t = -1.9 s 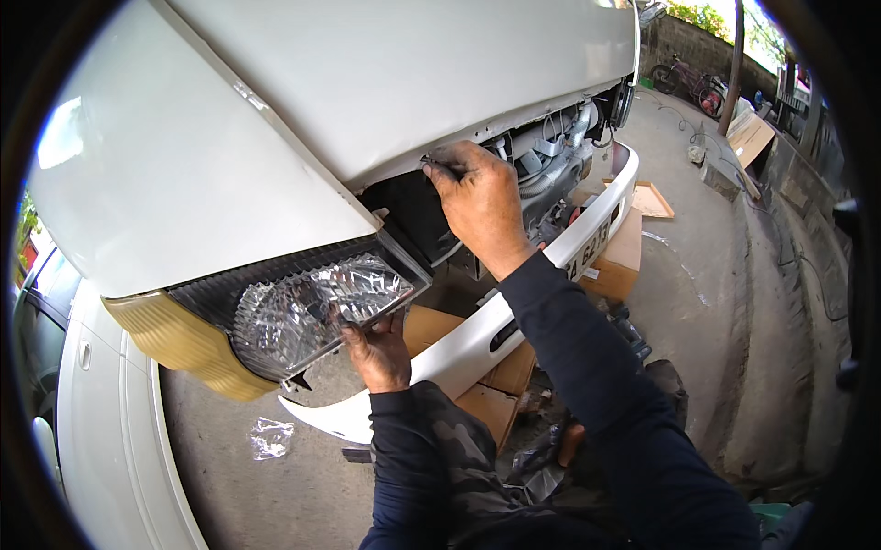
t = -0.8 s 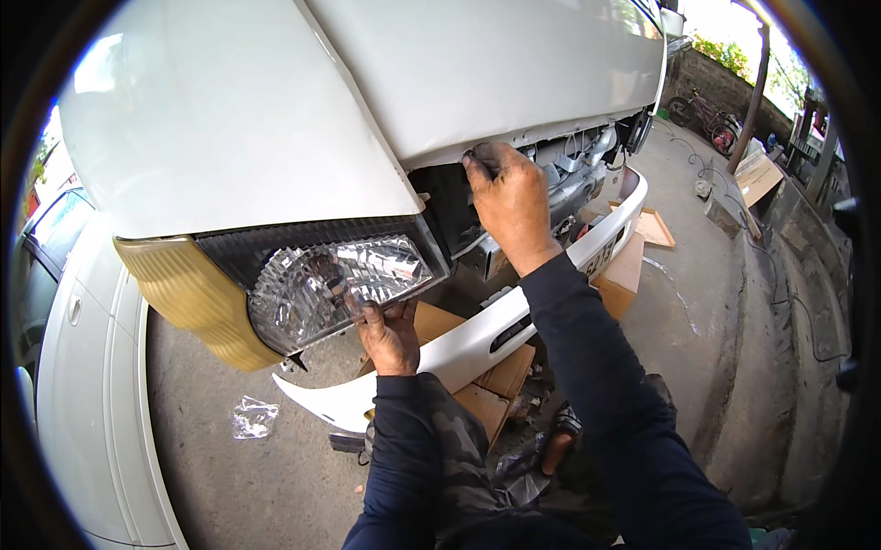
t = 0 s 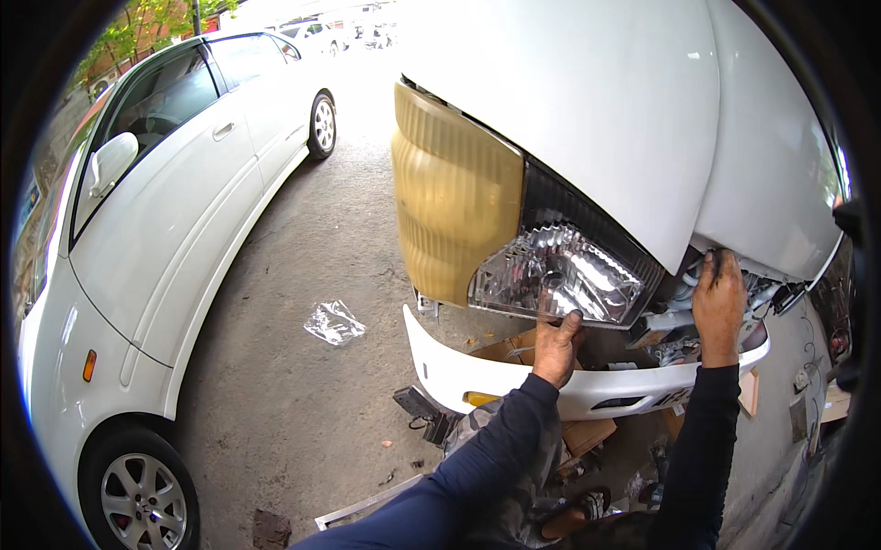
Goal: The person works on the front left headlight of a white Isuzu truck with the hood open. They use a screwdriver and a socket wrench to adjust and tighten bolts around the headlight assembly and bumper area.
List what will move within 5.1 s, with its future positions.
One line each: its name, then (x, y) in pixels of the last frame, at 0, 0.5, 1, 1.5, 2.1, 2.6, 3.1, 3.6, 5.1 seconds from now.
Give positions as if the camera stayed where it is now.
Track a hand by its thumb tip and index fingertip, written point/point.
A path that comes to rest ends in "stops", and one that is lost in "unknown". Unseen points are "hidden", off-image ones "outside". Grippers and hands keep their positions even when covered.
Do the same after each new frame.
clear headlight assembly: (562, 268) (565, 264) (555, 263) (550, 266) (540, 271) (538, 271) (541, 270) (538, 269) (569, 281)
left hand: (572, 312)/(551, 289) (575, 310)/(553, 285) (576, 311)/(550, 284) (571, 311)/(555, 283) (559, 309)/(556, 285) (558, 308)/(557, 285) (557, 308)/(557, 284) (548, 304)/(557, 283) (627, 232)/(680, 195)
right hand: (711, 253)/(717, 257) (714, 249)/(719, 250) (705, 254)/(712, 262) (700, 251)/(712, 256) (704, 248)/(707, 259) (701, 247)/(705, 258) (695, 251)/(700, 262) (689, 262)/(694, 263) (656, 252)/(650, 238)

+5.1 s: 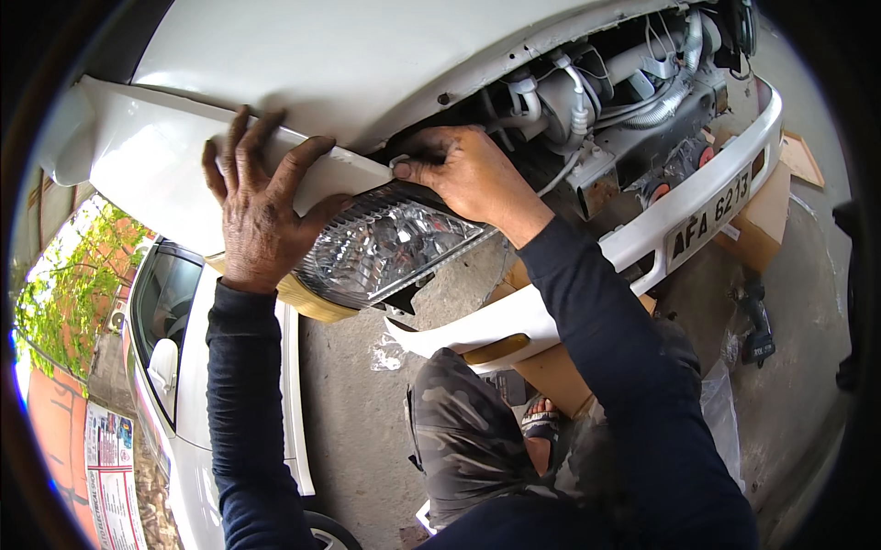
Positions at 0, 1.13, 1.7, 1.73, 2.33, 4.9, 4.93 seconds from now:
left hand: (344, 195)/(320, 136) (347, 195)/(325, 133) (356, 196)/(328, 136) (357, 195)/(329, 133) (251, 176)/(186, 122) (363, 194)/(230, 144) (363, 194)/(230, 145)
right hand: (395, 170)/(401, 156) (460, 128)/(474, 118) (467, 133)/(482, 117) (468, 133)/(483, 116) (428, 168)/(488, 98) (452, 161)/(469, 125) (453, 162)/(470, 125)

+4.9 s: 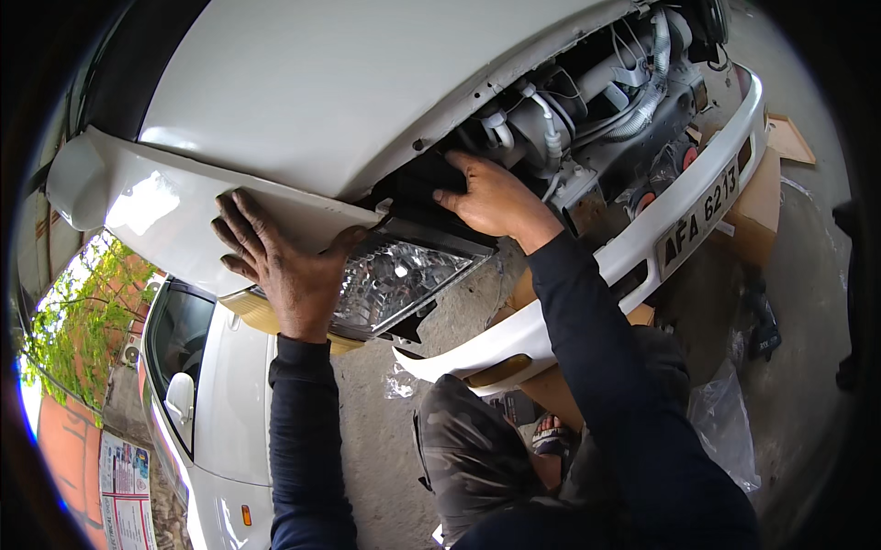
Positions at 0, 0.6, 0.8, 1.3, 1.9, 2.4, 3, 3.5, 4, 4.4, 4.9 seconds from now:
left hand: (357, 230)/(234, 194) (359, 225)/(238, 186) (370, 236)/(253, 197) (525, 390)/(523, 370) (530, 397)/(527, 376) stops
right hand: (437, 193)/(452, 156) (446, 186)/(454, 152) (467, 188)/(472, 151) (548, 248)/(543, 222) (600, 348)/(608, 326) (575, 343)/(581, 328) (576, 347)/(583, 319) (572, 348)/(578, 322) (567, 345)/(576, 330) (566, 345)/(575, 328) (570, 351)/(578, 326)

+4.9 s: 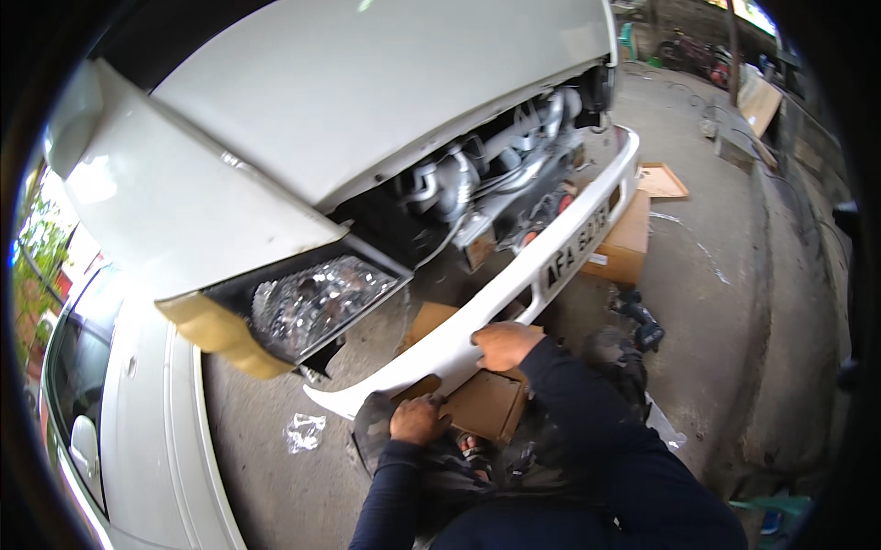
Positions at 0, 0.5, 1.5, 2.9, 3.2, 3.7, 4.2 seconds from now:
left hand: (449, 418)/(440, 402) (451, 417)/(443, 402) (451, 419)/(443, 403) (446, 405)/(436, 388) (268, 319)/(212, 307) (261, 294)/(196, 283) (236, 294)/(157, 300)
right hand: (480, 365)/(482, 346) (479, 367)/(480, 347) (475, 365)/(474, 346) (394, 197)/(409, 204) (395, 197)/(409, 206) (400, 197)/(414, 200) (405, 197)/(419, 196)

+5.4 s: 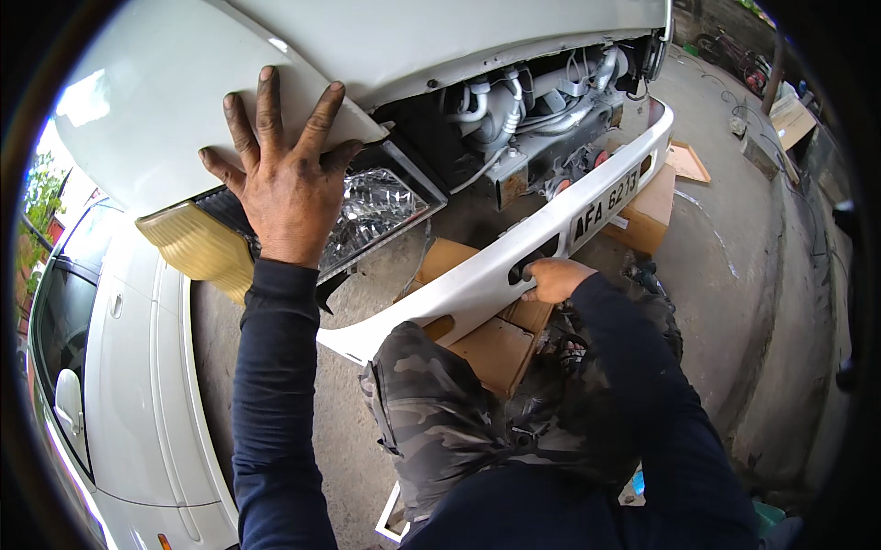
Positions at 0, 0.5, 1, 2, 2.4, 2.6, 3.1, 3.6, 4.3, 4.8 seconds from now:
clear headlight assembly: (365, 210) (365, 210) (334, 220) (334, 227) (332, 222) (332, 223) (329, 227) (332, 227) (332, 219) (332, 219)
left hand: (354, 148)/(342, 87) (418, 249)/(398, 208) (400, 223)/(407, 211) (402, 225)/(405, 215) (406, 228)/(411, 219) (399, 235)/(407, 220) (330, 265)/(353, 239) (394, 236)/(396, 210) (450, 265)/(438, 242) (504, 322)/(508, 301)
right hand: (527, 299)/(530, 277) (538, 298)/(544, 279) (544, 299)/(545, 278) (502, 230)/(508, 223) (464, 167)/(439, 174) (464, 167)/(439, 174) (456, 176)/(438, 179) (442, 193)/(438, 181) (473, 171)/(466, 167) (478, 168)/(470, 164)

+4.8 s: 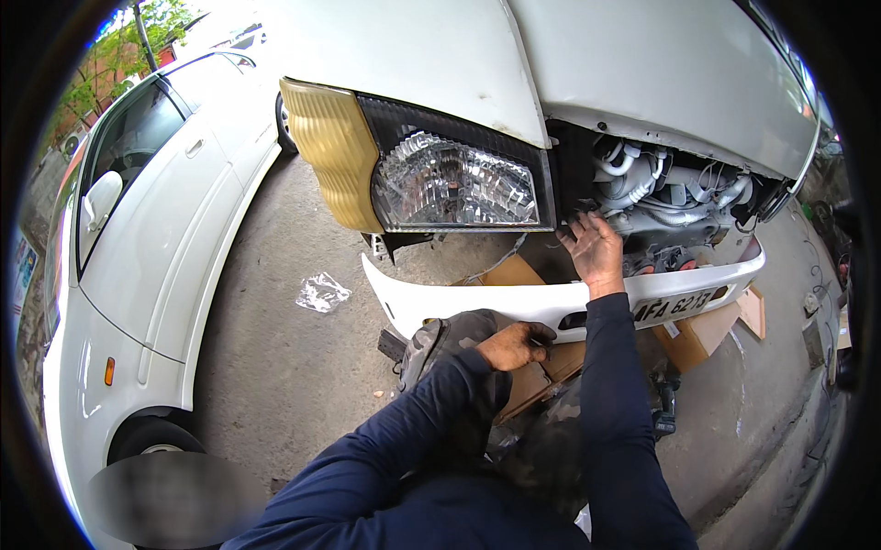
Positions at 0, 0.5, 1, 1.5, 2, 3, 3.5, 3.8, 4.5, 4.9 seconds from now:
small dark screw: (537, 344) (540, 346) (540, 347) (540, 348) (538, 346) hidden hidden hidden (565, 241) (550, 268)
left hand: (539, 356)/(552, 340) (540, 359)/(554, 341) (536, 362)/(555, 344) (534, 363)/(553, 345) (536, 356)/(551, 337) (491, 219)/(517, 208) (503, 215)/(505, 202) (502, 213)/(503, 203) (560, 242)/(550, 233) (544, 243)/(549, 243)
right hand: (593, 215)/(587, 208) (597, 205)/(581, 200) (595, 204)/(576, 203) (594, 205)/(574, 201) (591, 206)/(576, 203) (620, 372)/(630, 370) (567, 410)/(572, 410) (524, 458)/(521, 451) (534, 455)/(541, 446) (553, 457)/(561, 444)

